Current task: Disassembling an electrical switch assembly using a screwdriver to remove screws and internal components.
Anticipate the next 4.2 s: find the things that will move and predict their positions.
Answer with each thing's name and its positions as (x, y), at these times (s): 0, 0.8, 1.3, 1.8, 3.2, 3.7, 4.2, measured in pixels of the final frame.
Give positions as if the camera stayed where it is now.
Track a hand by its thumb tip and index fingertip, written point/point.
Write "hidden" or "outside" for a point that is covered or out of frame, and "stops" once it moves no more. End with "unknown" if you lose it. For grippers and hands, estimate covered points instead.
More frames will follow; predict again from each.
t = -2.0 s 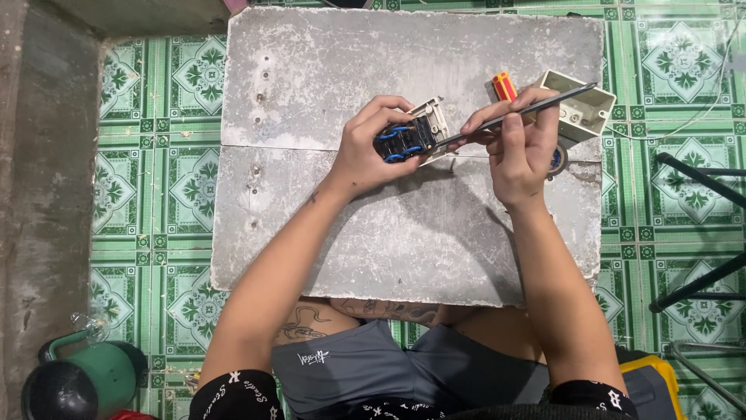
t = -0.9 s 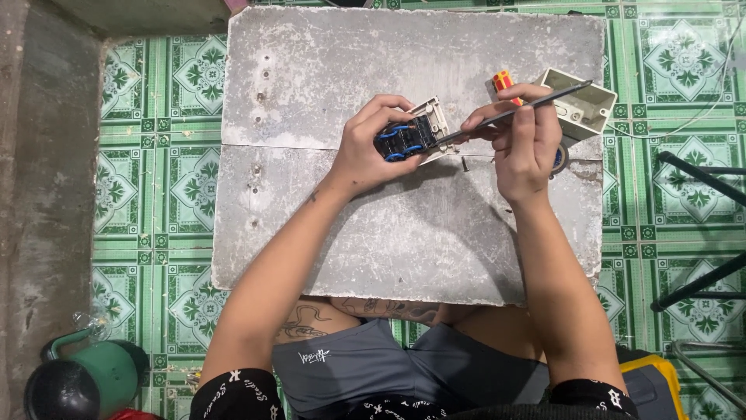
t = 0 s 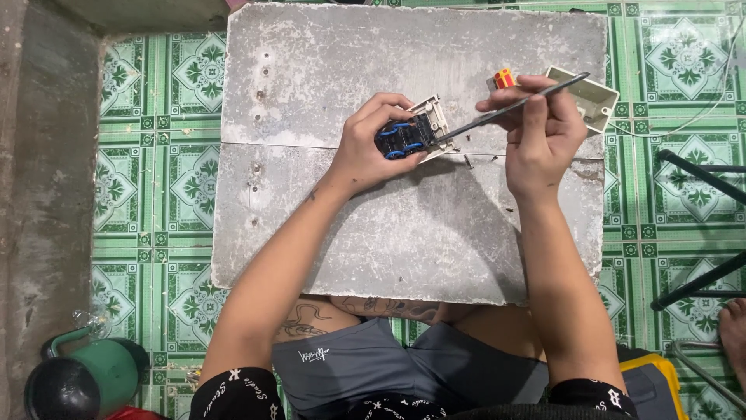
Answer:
right hand: (535, 96)/(520, 82) (559, 90)/(571, 51) (558, 86)/(570, 49) (547, 83)/(572, 47) (534, 79)/(568, 44) (530, 80)/(558, 53) (537, 77)/(555, 52)

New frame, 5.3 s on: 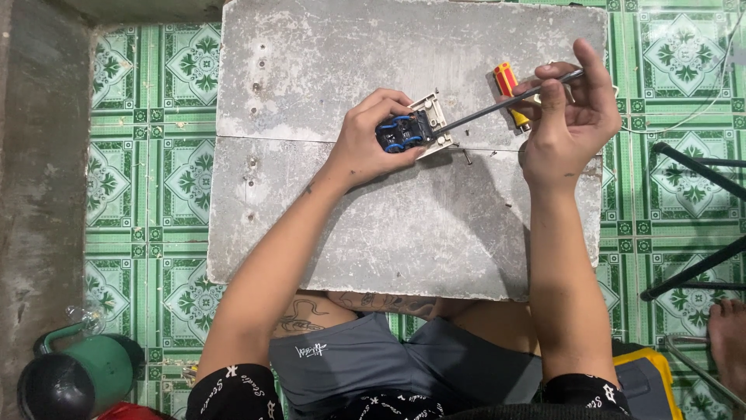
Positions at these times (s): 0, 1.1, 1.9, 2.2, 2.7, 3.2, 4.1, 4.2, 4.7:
white switch assembly with black modules and blue wires: (413, 128) (400, 103) (395, 125) (399, 125) (405, 142) (411, 132) (405, 142) stops
long metal screwdriver shaft: (507, 103) (520, 111) (505, 101) (476, 124) (418, 180) stops
small black plastic module cover: (423, 125) hidden (401, 125) (403, 124) hidden hidden (428, 132) (430, 133) (436, 136)
left hand: (423, 151)/(413, 118) (395, 113)/(405, 94) (400, 146)/(397, 109) (406, 144)/(403, 112) (412, 162)/(408, 126) (414, 160)/(417, 119) (412, 147)/(411, 134) stops
right hand: (551, 75)/(579, 43) (558, 72)/(574, 48) (537, 70)/(543, 63) (499, 112)/(500, 99) (422, 172)/(428, 107) (421, 163)/(417, 113) (427, 156)/(431, 109) (429, 155)/(432, 110) (438, 152)/(434, 109)

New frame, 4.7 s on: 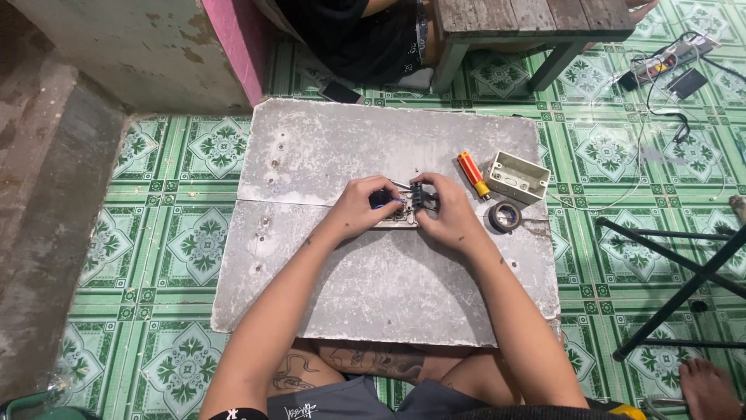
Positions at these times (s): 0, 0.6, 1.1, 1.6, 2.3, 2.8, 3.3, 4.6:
small black plastic module cover: (417, 196) (447, 184) (450, 175) stops
small brass terminal: hidden (399, 206) (400, 209) (431, 200) (447, 196) (459, 194) stops
left hand: (398, 206)/(398, 199) (392, 201)/(394, 195) (394, 202)/(395, 195) (395, 203)/(396, 196) (397, 206)/(401, 194) (399, 214)/(403, 198) (399, 213)/(403, 197) (395, 233)/(415, 182)
right hand: (419, 214)/(415, 181) (455, 201)/(444, 171) (402, 218)/(401, 202) (421, 209)/(425, 200) (408, 219)/(411, 216) (408, 217)/(412, 215) (406, 218)/(410, 216) (407, 221)/(415, 224)

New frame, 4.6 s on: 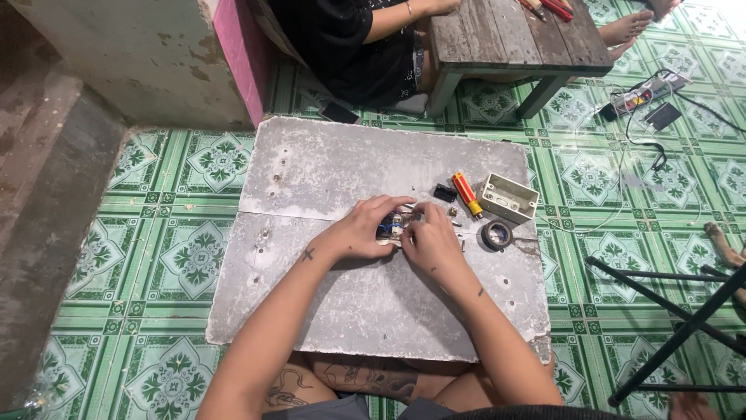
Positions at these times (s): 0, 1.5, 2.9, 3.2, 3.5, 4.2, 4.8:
white switch assembly with black modules and blue wires: (390, 228) (399, 208) (380, 205) (376, 206) (375, 207) stops
long metal screwdriver shaft: (415, 209) (415, 209) (429, 209) (440, 196) (440, 195) (424, 210) (428, 208)
left hand: (391, 249)/(411, 200) (392, 203)/(411, 192) (370, 222)/(380, 186) (369, 221)/(377, 190) (367, 220)/(372, 190) (369, 222)/(376, 189) (366, 222)/(355, 216)
right hand: (403, 238)/(410, 241) (466, 207)/(474, 196) (433, 218)/(439, 215) (443, 215)/(439, 201) (438, 209)/(437, 205) (420, 228)/(418, 223) (423, 229)/(420, 221)

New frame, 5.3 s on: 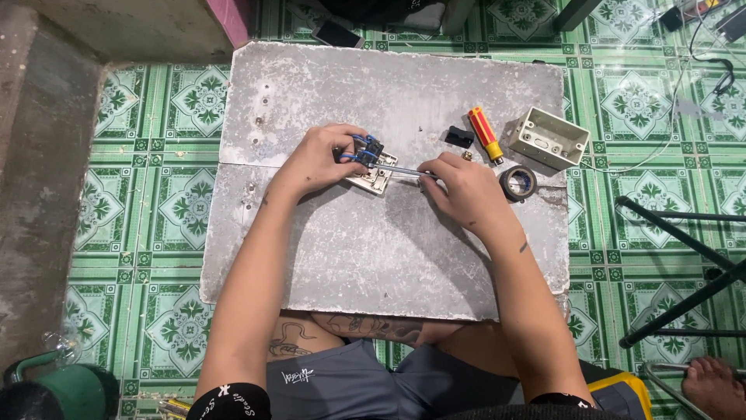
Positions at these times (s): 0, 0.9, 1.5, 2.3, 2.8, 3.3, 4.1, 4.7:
long metal screwdriver shaft: (414, 171) (414, 171) (415, 173) (424, 169) (425, 162) (423, 164) stops
left hand: (359, 171)/(339, 167) (370, 171)/(353, 170) (380, 176)/(362, 172) (376, 173)/(355, 167) (373, 176)/(353, 169) (373, 181)/(368, 157) (369, 183)/(366, 151) (373, 187)/(359, 167)
right hand: (426, 180)/(422, 172) (425, 183)/(421, 175) (424, 177)/(423, 179) (437, 175)/(436, 174) (436, 168)/(434, 165) (433, 170)/(430, 167) stops

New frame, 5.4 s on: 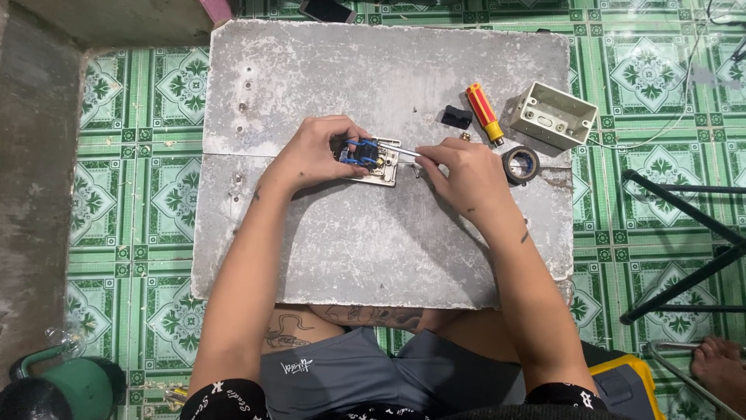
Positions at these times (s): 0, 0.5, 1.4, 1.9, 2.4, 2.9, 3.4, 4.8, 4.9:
left hand: (364, 176)/(350, 154) (366, 176)/(354, 153) (370, 178)/(364, 154) (369, 180)/(365, 155) (371, 178)/(367, 154) (371, 179)/(365, 156) (371, 178)/(366, 155) (376, 176)/(358, 146) (378, 178)/(361, 145)
right hand: (424, 158)/(417, 154) (427, 157)/(422, 156) (428, 158)/(424, 158) (427, 156)/(423, 155) (428, 159)/(430, 162) (428, 156)/(426, 156) (428, 160)/(431, 159) (421, 153)/(425, 151) (422, 156)/(425, 153)

